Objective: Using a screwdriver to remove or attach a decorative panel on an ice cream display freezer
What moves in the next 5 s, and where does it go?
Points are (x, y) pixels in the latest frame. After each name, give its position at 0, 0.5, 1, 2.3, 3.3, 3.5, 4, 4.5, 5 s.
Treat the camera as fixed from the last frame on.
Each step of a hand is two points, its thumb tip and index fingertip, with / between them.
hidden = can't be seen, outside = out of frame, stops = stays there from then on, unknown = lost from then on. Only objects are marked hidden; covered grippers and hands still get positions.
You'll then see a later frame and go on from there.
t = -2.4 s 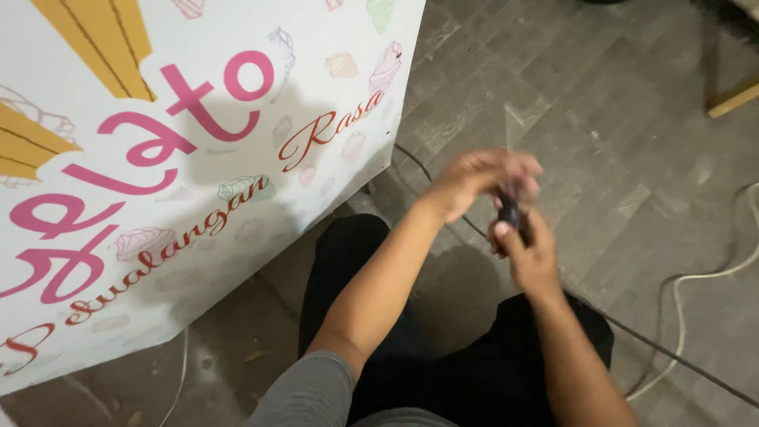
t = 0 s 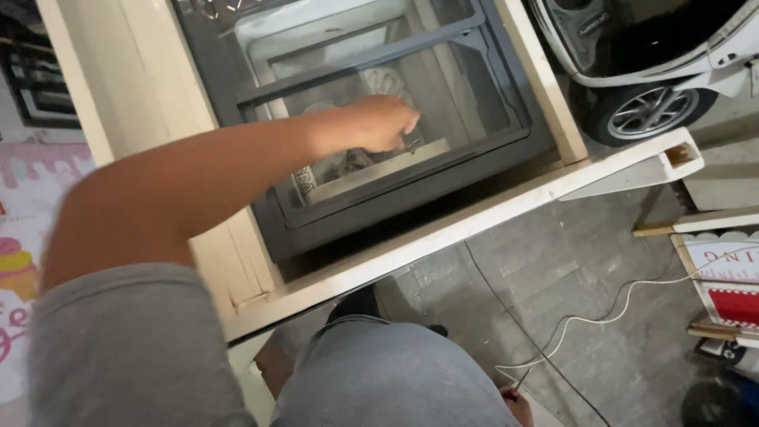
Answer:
black and red screwdriver: (516, 389) (477, 425) (479, 371) outside outside outside outside outside (342, 408)
small metal screw: hidden hidden hidden outside (324, 360) (318, 353) (304, 365) (310, 395) (309, 360)
left hand: (395, 147)/(400, 134) (410, 133)/(413, 136) (465, 82)/(473, 75) outside (326, 352)/(330, 331) (310, 347)/(318, 329) (299, 364)/(307, 344) (310, 394)/(315, 364) (306, 363)/(311, 347)
right hand: (505, 389)/(507, 400) (467, 414)/(466, 411) (461, 377)/(464, 377) outside outside outside outside outside outside/(347, 414)

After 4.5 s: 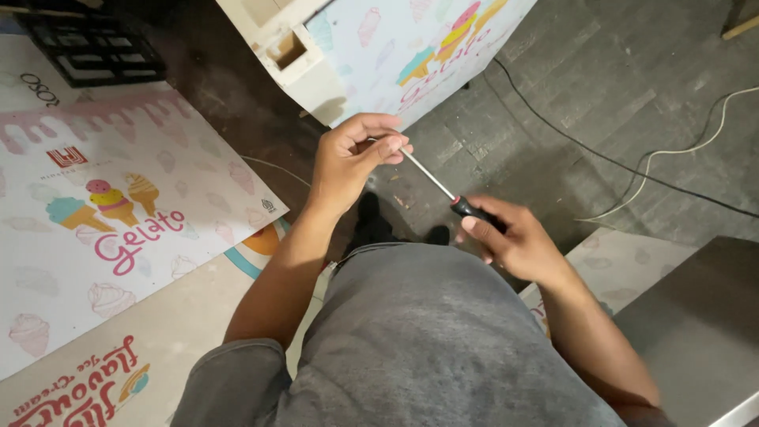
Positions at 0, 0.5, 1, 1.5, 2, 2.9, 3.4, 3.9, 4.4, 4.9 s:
black and red screwdriver: (455, 199) (435, 215) (447, 214) (461, 142) (464, 117) (464, 117) (464, 109) stops
small metal screw: (400, 147) (392, 176) (424, 128) (440, 104) (450, 89) stops
left hand: (399, 139)/(396, 118) (389, 173)/(390, 169) (413, 180)/(413, 177) (447, 113)/(446, 113) (452, 87)/(451, 84) (447, 83)/(449, 81) (453, 94)/(456, 89) (450, 89)/(452, 88) (456, 89)/(459, 91) (459, 91)/(460, 92)
right hand: (469, 219)/(456, 211) (447, 240)/(441, 222) (455, 230)/(459, 214) (463, 153)/(467, 147) (466, 130)/(470, 122) (465, 130)/(469, 120) (479, 122)/(477, 121) (490, 119)/(480, 123) (484, 117)/(483, 118) (481, 117)/(485, 114)

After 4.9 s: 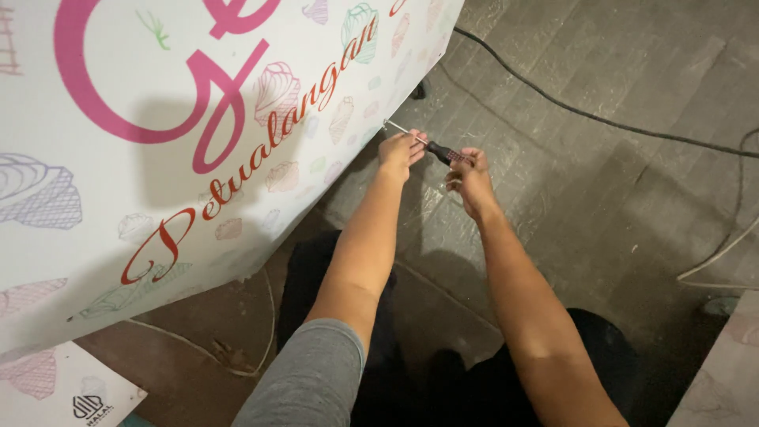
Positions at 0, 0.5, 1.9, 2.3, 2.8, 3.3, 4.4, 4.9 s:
left hand: (412, 129)/(415, 130) (415, 127)/(411, 135) (403, 127)/(406, 136) (403, 126)/(407, 136) (405, 130)/(408, 137) (404, 126)/(407, 134) (398, 127)/(400, 132) (396, 132)/(396, 134)
right hand: (458, 157)/(463, 151) (461, 156)/(458, 161) (436, 168)/(445, 164) (433, 167)/(445, 164) (435, 167)/(444, 164) (431, 172)/(442, 161) (431, 167)/(436, 165) (429, 170)/(433, 169)

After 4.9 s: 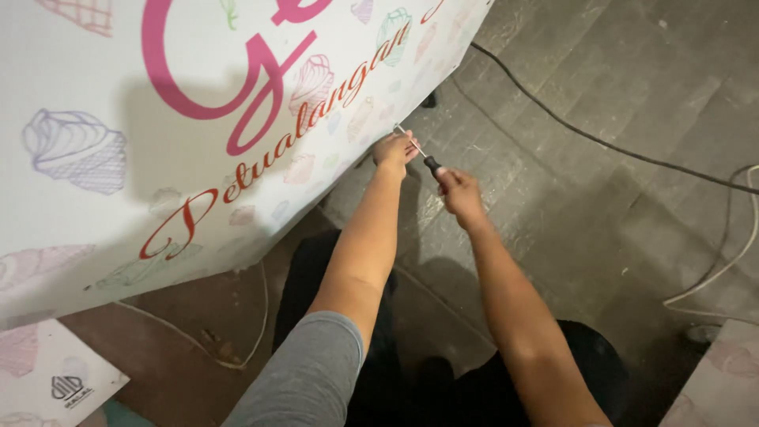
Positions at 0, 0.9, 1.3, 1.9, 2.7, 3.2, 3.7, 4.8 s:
black and red screwdriver: (427, 158) (426, 169) (484, 182) (675, 226) outside (738, 39) (742, 35) hidden
left hand: (407, 135)/(406, 137) (419, 155)/(419, 150) (421, 301)/(431, 300) unknown

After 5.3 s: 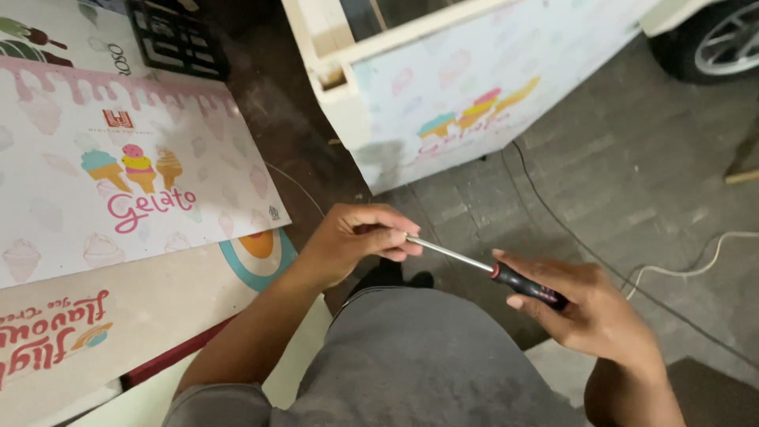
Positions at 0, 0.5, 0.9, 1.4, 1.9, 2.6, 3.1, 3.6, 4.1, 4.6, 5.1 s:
black and red screwdriver: (495, 270) (486, 311) (501, 317) (494, 292) (443, 266) (417, 197) (416, 188) stops
small metal screw: (404, 237) (403, 277) (420, 259) (424, 226) (402, 221) (400, 136) (401, 131) (387, 121) (397, 126) (395, 122) (393, 119)
left hand: (400, 237)/(413, 233) (400, 284)/(413, 276) (431, 270)/(440, 259) (422, 230)/(433, 223) (389, 217)/(402, 216) (386, 134)/(397, 127) (386, 131)/(398, 122) (403, 166)/(417, 166) (405, 160)/(411, 169) (411, 166)/(404, 173) (407, 160)/(417, 166)
right hand: (513, 306)/(498, 259) (504, 344)/(489, 303) (513, 351)/(505, 316) (500, 327)/(499, 291) (452, 291)/(451, 256) (407, 224)/(424, 193) (406, 216)/(425, 186) (437, 199)/(413, 202) (456, 236)/(428, 222) (441, 235)/(441, 214) (417, 244)/(442, 209)

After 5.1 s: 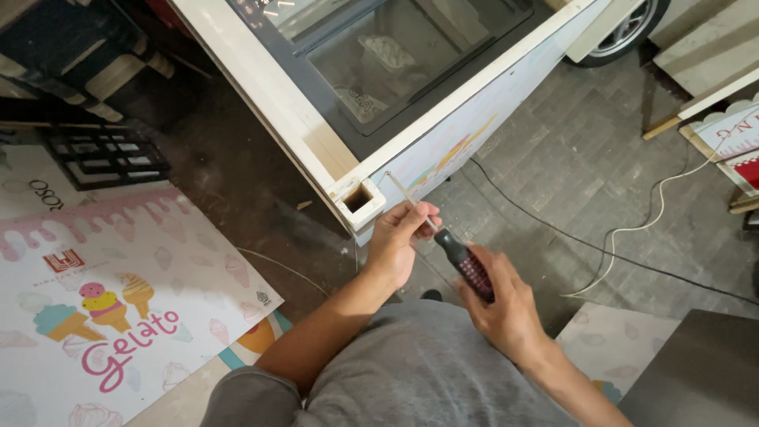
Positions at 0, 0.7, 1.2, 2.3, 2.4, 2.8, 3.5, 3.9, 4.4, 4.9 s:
black and red screwdriver: (439, 232) (440, 232) (441, 230) (436, 233) (435, 235) (436, 233) (435, 234) (436, 244) (445, 252) (469, 232)
left hand: (420, 210)/(430, 212) (421, 197)/(421, 209) (417, 196)/(422, 206) (403, 195)/(413, 202) (402, 196)/(412, 203) (402, 194)/(413, 201) (399, 195)/(411, 201) (401, 208)/(414, 210) (407, 284)/(423, 283) (415, 64)/(416, 72)
right hand: (459, 287)/(472, 246) (489, 237)/(481, 294) (486, 245)/(477, 292) (475, 248)/(474, 280) (455, 274)/(454, 255) (474, 250)/(478, 280) (457, 270)/(450, 252) (441, 285)/(453, 253) (467, 278)/(457, 260) (498, 256)/(473, 250)

